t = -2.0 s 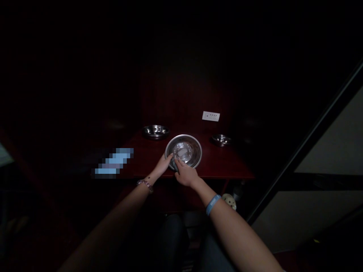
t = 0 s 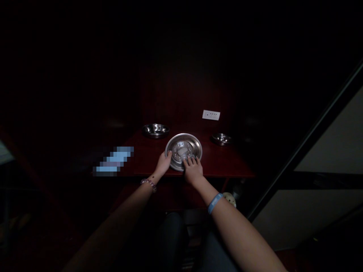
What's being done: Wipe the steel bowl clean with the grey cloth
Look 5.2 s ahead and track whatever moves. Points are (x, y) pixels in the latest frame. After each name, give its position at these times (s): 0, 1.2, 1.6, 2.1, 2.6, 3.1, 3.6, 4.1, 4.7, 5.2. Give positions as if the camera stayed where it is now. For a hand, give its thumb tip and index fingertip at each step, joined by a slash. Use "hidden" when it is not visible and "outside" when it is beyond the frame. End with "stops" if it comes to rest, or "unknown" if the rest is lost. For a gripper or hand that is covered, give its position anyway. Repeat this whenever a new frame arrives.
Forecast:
grey cloth: (187, 162) (185, 162) (174, 162) (185, 161) (184, 162) (178, 164) (179, 163) (189, 159) (185, 161) (174, 163)
right hand: (185, 171)/(183, 160) (184, 172)/(182, 160) (176, 171)/(174, 157) (184, 168)/(182, 160) (182, 171)/(182, 158) (177, 171)/(177, 157) (178, 172)/(177, 159) (188, 165)/(185, 156) (183, 168)/(183, 159) (175, 166)/(175, 165)

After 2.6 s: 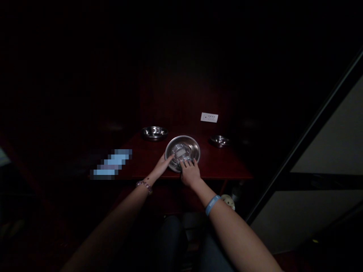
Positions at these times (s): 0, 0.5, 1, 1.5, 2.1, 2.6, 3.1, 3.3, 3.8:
grey cloth: (183, 165) (176, 166) (178, 166) (188, 161) (184, 163) (172, 165) (174, 166) (177, 164) (177, 165)
right hand: (181, 173)/(181, 161) (176, 173)/(175, 160) (177, 175)/(176, 161) (187, 167)/(184, 159) (182, 171)/(182, 161) (174, 168)/(174, 167) (177, 170)/(177, 162) (178, 173)/(177, 160) (178, 174)/(177, 162)

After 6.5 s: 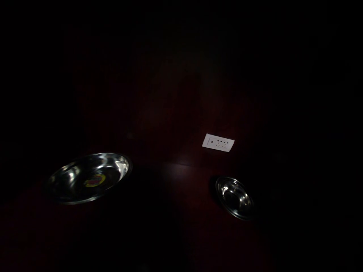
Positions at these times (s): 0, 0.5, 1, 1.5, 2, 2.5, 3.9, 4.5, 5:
large steel bowl: hidden hidden outside outside outside outside outside outside (122, 271)

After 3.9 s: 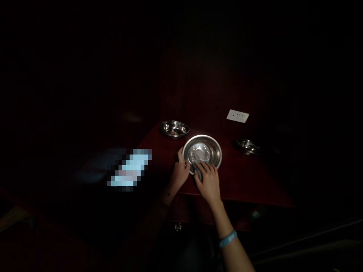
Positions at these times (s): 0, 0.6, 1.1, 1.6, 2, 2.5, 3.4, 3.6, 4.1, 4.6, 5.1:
grey cloth: (199, 171) (199, 169) (197, 166) (197, 163) (198, 164) (197, 165) (200, 164) (198, 164) (198, 165) (202, 164) (199, 165)

